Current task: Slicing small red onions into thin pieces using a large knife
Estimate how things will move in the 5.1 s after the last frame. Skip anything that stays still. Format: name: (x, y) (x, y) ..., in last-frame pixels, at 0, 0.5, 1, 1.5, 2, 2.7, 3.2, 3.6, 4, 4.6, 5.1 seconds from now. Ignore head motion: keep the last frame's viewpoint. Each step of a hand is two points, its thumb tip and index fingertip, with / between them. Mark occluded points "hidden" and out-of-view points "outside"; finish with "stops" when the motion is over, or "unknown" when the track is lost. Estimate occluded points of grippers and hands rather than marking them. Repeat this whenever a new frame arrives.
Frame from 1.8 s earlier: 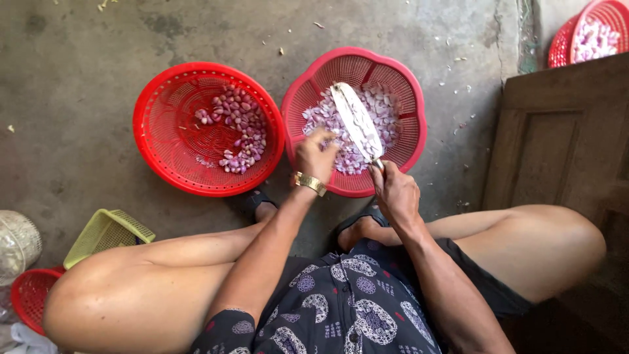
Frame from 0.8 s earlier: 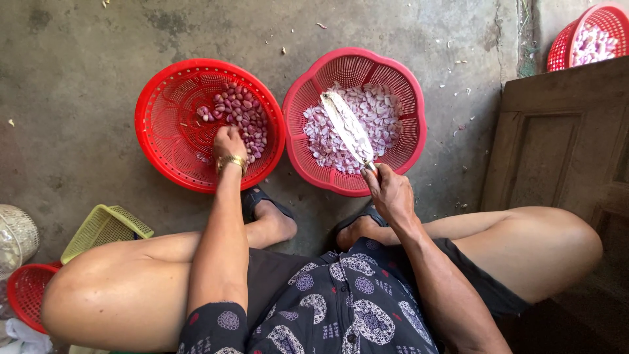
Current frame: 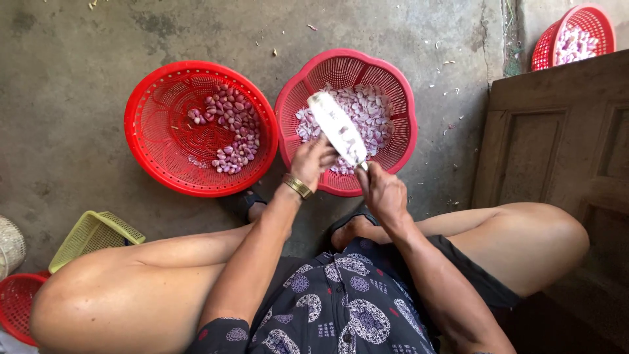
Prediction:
large slicing knife: (338, 130) (331, 138) (334, 138) (351, 123) (345, 126) (339, 128) (342, 128) (343, 128) (337, 143) (361, 112) (344, 125)
small red onion: hidden hidden hidden hidden hidden (297, 124) (334, 145) (334, 141) (306, 131) hidden hidden
left hand: (326, 128)/(335, 140) (325, 128)/(322, 137) (328, 127)/(326, 133) (345, 144)/(344, 149) (230, 152)/(227, 150) (295, 118)/(299, 124) (325, 133)/(334, 142) (326, 124)/(340, 135) (303, 127)/(309, 133) (324, 117)/(326, 114) (316, 121)/(316, 120)
right hand: (358, 174)/(364, 171) (357, 181)/(364, 181) (357, 181)/(366, 183) (367, 167)/(373, 167) (362, 168)/(368, 171) (358, 171)/(366, 175) (359, 171)/(370, 170) (361, 171)/(372, 175) (359, 185)/(367, 186) (372, 164)/(374, 167) (361, 168)/(369, 176)

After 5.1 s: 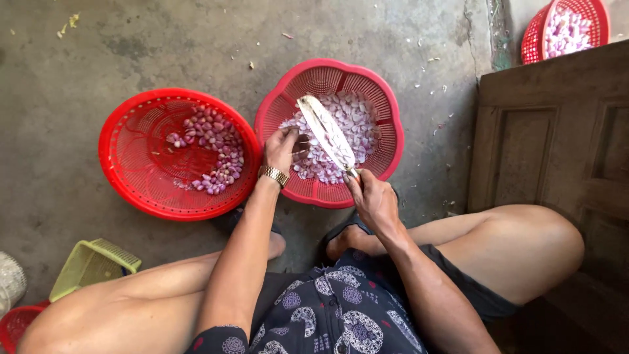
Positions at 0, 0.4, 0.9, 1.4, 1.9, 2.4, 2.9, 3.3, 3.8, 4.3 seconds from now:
large slicing knife: (327, 135) (319, 151) (317, 157) (322, 153) (373, 110) (389, 96) (377, 101) (340, 131) (335, 146) (320, 162)
red onion piece: hidden hidden hidden hidden hidden hidden (335, 113) (319, 145) (316, 150) hidden
left hand: (300, 131)/(301, 130) (284, 140)/(288, 146) (292, 142)/(302, 150) (298, 142)/(309, 145) (300, 127)/(296, 130) (337, 111)/(341, 109) (346, 119)/(343, 113) (322, 143)/(325, 140) (318, 147)/(317, 143) (291, 150)/(299, 151)
right hand: (348, 179)/(357, 185) (348, 192)/(355, 190) (343, 199)/(350, 192) (347, 196)/(354, 190) (380, 167)/(386, 163) (388, 158)/(386, 161) (380, 159)/(379, 165) (359, 183)/(364, 180) (356, 193)/(362, 188) (351, 204)/(356, 193)

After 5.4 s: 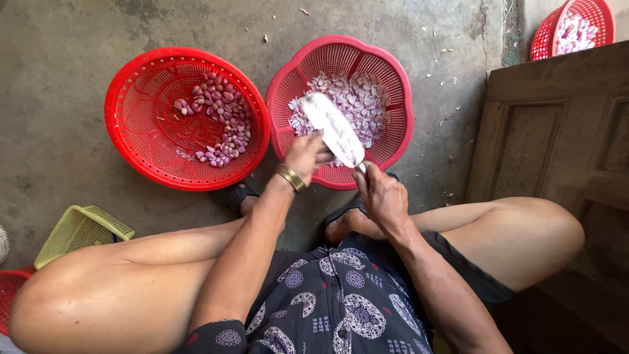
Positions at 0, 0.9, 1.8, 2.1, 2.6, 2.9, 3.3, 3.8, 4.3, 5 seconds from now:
large slicing knife: (335, 131) (328, 142) (331, 137) (334, 131) (347, 117) (344, 119) (341, 117) (331, 138) (326, 142) (336, 124)
left hand: (324, 127)/(329, 138) (313, 117)/(322, 116) (299, 113)/(316, 112) (313, 119)/(321, 127) (238, 146)/(233, 140) (236, 151)/(233, 151) (260, 104)/(257, 106) (292, 113)/(307, 119) (305, 115)/(314, 121) (325, 125)/(325, 133)
right hand: (354, 175)/(364, 174) (352, 188)/(358, 180) (353, 181)/(364, 182) (356, 178)/(364, 167) (362, 164)/(373, 172) (360, 166)/(367, 166) (355, 165)/(365, 173) (358, 183)/(365, 171) (351, 187)/(357, 177) (358, 172)/(365, 166)

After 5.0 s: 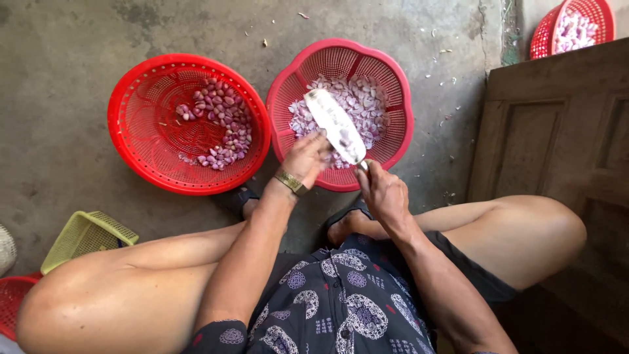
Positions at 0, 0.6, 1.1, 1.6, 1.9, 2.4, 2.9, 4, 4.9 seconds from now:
large slicing knife: (336, 127) (333, 133) (340, 122) (330, 127) (343, 126) (335, 127) (326, 137) (327, 137) (340, 121)
small red onion: hidden hidden hidden (268, 117) (297, 129) (326, 142) hidden hidden hidden
left hand: (324, 128)/(325, 136) (317, 124)/(319, 133) (243, 141)/(239, 142) (276, 114)/(269, 113) (305, 129)/(300, 130) (328, 128)/(333, 144) (319, 126)/(318, 130) (315, 129)/(314, 134) (244, 134)/(241, 131)

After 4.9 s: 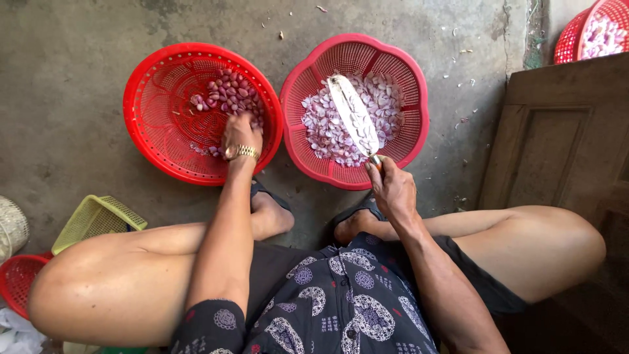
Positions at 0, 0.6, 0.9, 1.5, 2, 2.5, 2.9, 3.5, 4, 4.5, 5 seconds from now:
large slicing knife: (354, 117) (342, 121) (336, 117) (343, 101) (332, 90) (340, 130) (348, 138) (354, 120) (350, 134) (344, 136) (348, 131)
small red onion: hidden hidden (231, 99) (289, 85) (303, 104) hidden hidden hidden hidden hidden hidden
left hand: (256, 126)/(253, 122) (235, 120)/(231, 117) (237, 96)/(236, 95) (294, 81)/(291, 82) (307, 98)/(309, 103) (308, 106)/(318, 124) (319, 106)/(326, 111) (349, 120)/(348, 128) (329, 116)/(331, 117) (332, 110)/(334, 109) (333, 115)/(337, 115)
right hand: (369, 166)/(375, 165) (352, 158)/(355, 172) (340, 150)/(342, 164) (342, 132)/(344, 146) (355, 132)/(364, 149) (366, 172)/(372, 158) (370, 180)/(376, 169) (375, 164)/(380, 154) (374, 178)/(379, 167) (368, 178)/(374, 167) (372, 176)/(379, 171)

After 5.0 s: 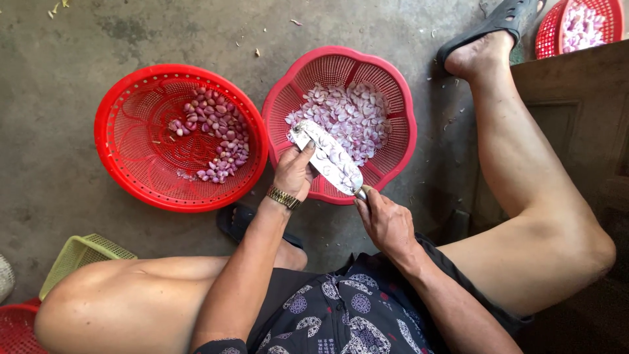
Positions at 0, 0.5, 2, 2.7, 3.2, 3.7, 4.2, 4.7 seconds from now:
large slicing knife: (328, 157) (328, 155) (334, 131) (335, 126) (340, 128) (333, 131) (351, 119) (337, 125)
left hand: (312, 142)/(316, 141) (309, 141)/(318, 144) (339, 121)/(323, 107) (357, 155)/(353, 140) (312, 148)/(310, 135) (333, 145)/(329, 132) (296, 133)/(297, 134) (226, 160)/(223, 156)
right hand: (357, 202)/(364, 195) (356, 199)/(364, 194) (362, 180)/(373, 171) (364, 181)/(374, 173) (369, 177)/(376, 163) (359, 182)/(370, 172) (374, 172)/(381, 166) (363, 176)/(370, 164)

